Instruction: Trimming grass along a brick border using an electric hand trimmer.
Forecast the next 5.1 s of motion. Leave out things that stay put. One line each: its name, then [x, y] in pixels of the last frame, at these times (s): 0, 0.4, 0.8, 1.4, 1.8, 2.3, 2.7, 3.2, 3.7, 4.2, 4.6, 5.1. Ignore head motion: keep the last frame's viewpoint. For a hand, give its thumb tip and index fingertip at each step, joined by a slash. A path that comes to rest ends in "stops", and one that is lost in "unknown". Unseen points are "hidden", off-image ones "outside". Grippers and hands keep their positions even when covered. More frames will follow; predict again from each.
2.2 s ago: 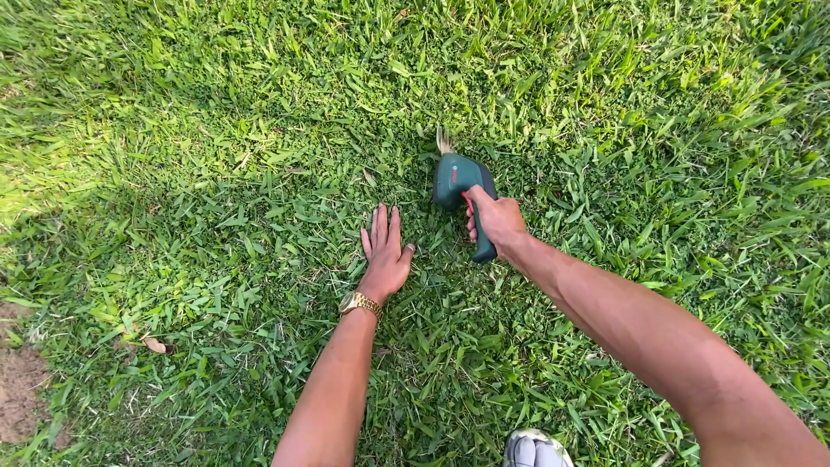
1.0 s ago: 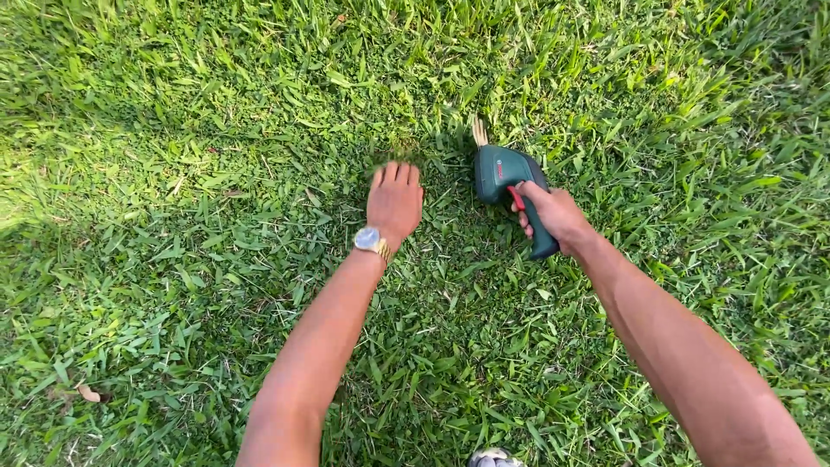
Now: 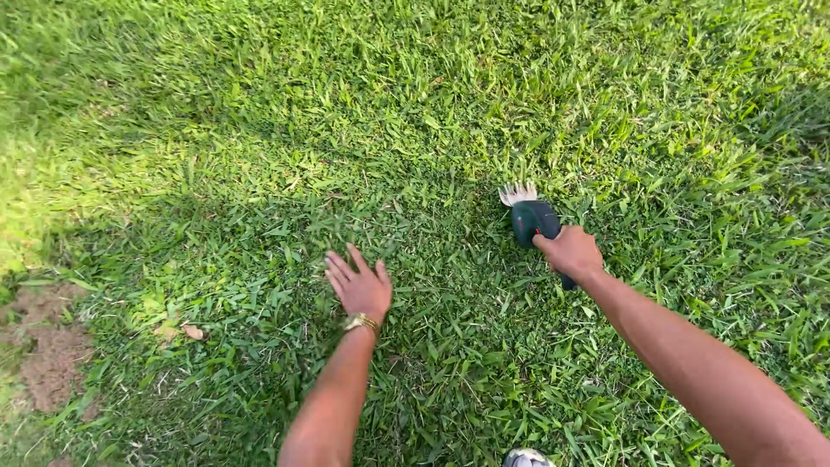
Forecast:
dark green electric hand trimmer: [534, 223] [516, 223] [529, 227] [488, 276] [467, 249] [499, 213] [633, 247] [680, 214] outside outside [811, 389] [767, 310]
left hand: [382, 259]/[349, 242] [477, 380]/[496, 338] [340, 295]/[311, 264] [255, 281]/[232, 259] [399, 351]/[353, 323] [421, 306]/[422, 277] [511, 286]/[509, 250] [655, 204]/[656, 185] [616, 273]/[618, 264] [631, 253]/[628, 252] [611, 225]/[613, 220] [616, 222]/[617, 217]
right hand: [535, 239]/[553, 255] [506, 236]/[511, 248] [529, 241]/[552, 258] [508, 294]/[534, 282] [485, 266]/[510, 261] [506, 236]/[533, 242] [640, 258]/[651, 270] [680, 221]/[654, 244] outside outside [822, 417]/outside [776, 336]/[806, 352]

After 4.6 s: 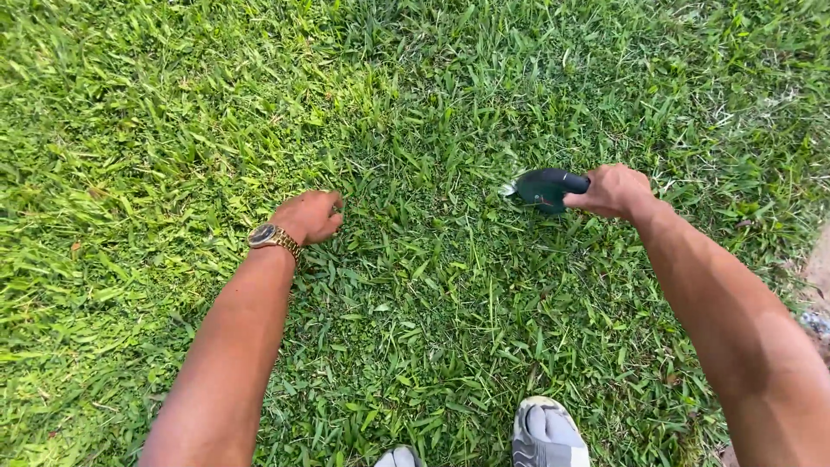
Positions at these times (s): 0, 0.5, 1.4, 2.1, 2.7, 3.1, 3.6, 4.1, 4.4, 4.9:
dark green electric hand trimmer: [546, 188] [481, 166] [366, 188] [508, 183] [430, 192] [377, 227] [539, 183] [489, 220] [461, 227] [394, 266]
left hand: [337, 218]/[339, 206] [336, 214]/[338, 203] [313, 170]/[309, 165] [339, 208]/[346, 201] [311, 218]/[319, 209] [311, 199]/[316, 191] [328, 202]/[334, 195] [321, 213]/[326, 202] [301, 222]/[306, 211] [314, 221]/[318, 208]
right hand: [562, 203]/[592, 198] [498, 181]/[522, 169] [401, 195]/[416, 175] [532, 194]/[549, 180] [456, 200]/[471, 180] [409, 231]/[412, 208] [561, 200]/[580, 179] [516, 230]/[521, 211] [490, 232]/[497, 215] [434, 266]/[435, 242]

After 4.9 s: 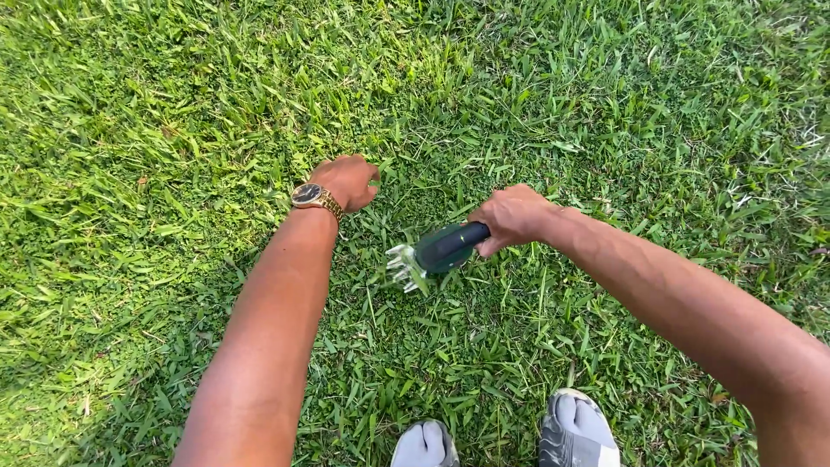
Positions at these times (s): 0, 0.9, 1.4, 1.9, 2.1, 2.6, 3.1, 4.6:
dark green electric hand trimmer: [444, 248] [496, 253] [539, 192] [499, 199] [465, 203] [576, 163] [605, 158] [387, 228]
left hand: [371, 191]/[375, 180] [377, 188]/[381, 175] [384, 190]/[385, 176] [366, 196]/[372, 183] [359, 194]/[364, 181] [397, 183]/[403, 170] [416, 184]/[423, 173] [332, 167]/[336, 155]
right hand: [485, 253]/[489, 230] [533, 261]/[534, 241] [563, 214]/[578, 192] [526, 212]/[535, 192] [490, 213]/[507, 195] [598, 185]/[621, 173] [626, 176]/[652, 168] [416, 226]/[422, 203]

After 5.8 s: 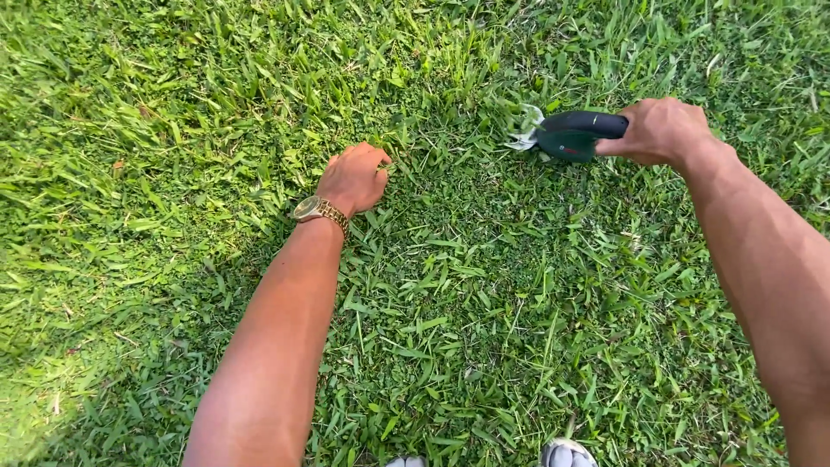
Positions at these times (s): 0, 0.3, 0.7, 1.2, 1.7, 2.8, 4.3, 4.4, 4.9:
dark green electric hand trimmer: [568, 135] [522, 137] [460, 144] [393, 177] [416, 203] [523, 110] [670, 149] [669, 152] [573, 110]
left hand: [380, 173]/[386, 162] [359, 171]/[363, 162] [344, 167]/[347, 160] [317, 158]/[320, 153] [354, 155]/[352, 143] [454, 264]/[479, 217] [507, 202]/[501, 155] [509, 204]/[503, 156] [489, 196]/[480, 149]
right hand: [591, 151]/[619, 141] [547, 151]/[569, 132] [487, 154]/[511, 137] [419, 186]/[435, 156] [455, 209]/[464, 187] [548, 126]/[573, 112] [690, 172]/[726, 169] [691, 175]/[724, 178] [596, 128]/[628, 128]

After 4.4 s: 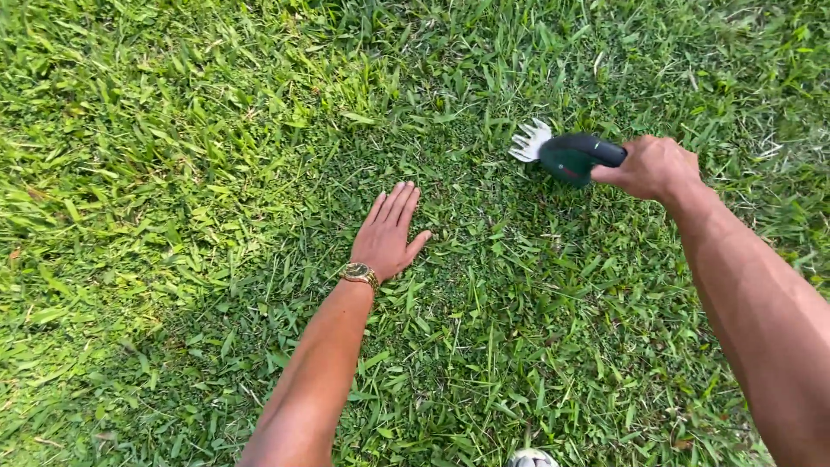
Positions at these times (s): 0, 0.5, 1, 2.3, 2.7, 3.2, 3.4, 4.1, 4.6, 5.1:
dark green electric hand trimmer: [569, 156] [474, 130] [371, 115] [334, 142] [302, 158] [263, 162] [293, 200] [284, 231] [249, 227] [235, 249]
left hand: [429, 232]/[414, 185] [407, 228]/[390, 183] [390, 217]/[368, 175] [258, 220]/[238, 211] [257, 273]/[206, 244] [254, 264]/[184, 238] [240, 271]/[163, 250] [213, 309]/[127, 296] [224, 307]/[139, 288] [219, 323]/[134, 300]
right hand: [591, 175]/[622, 172] [497, 144]/[528, 139] [389, 131]/[420, 115] [339, 157]/[375, 137] [307, 177]/[343, 154] [274, 186]/[311, 171] [296, 216]/[335, 194] [287, 247]/[324, 218] [262, 249]/[305, 230] [254, 271]/[295, 253]

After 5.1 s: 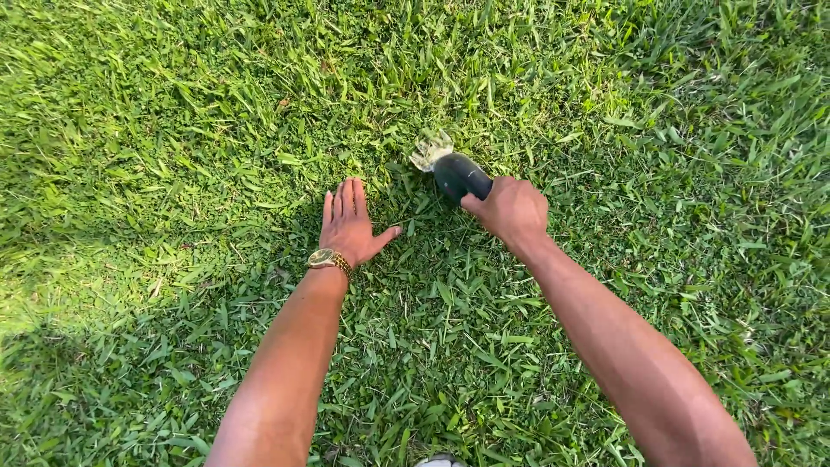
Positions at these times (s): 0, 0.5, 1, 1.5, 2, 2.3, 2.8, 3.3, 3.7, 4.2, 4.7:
dark green electric hand trimmer: [459, 176] [433, 198] [439, 183] [494, 136] [450, 136] [394, 137] [492, 111] [444, 93] [405, 89] [354, 86] [330, 81]
left hand: [400, 228]/[354, 175] [389, 250]/[345, 184] [394, 244]/[352, 185] [380, 225]/[329, 177] [381, 221]/[320, 181] [384, 218]/[319, 182] [376, 160]/[315, 139] [370, 158]/[311, 142] [369, 160]/[311, 144] stops
right hand: [466, 202]/[499, 206] [444, 219]/[476, 221] [441, 203]/[477, 197] [498, 156]/[539, 148] [464, 147]/[498, 136] [405, 151]/[436, 137] [498, 125]/[536, 118] [453, 102]/[486, 91] [418, 97]/[445, 82] [366, 95]/[395, 79] [357, 97]/[378, 82]

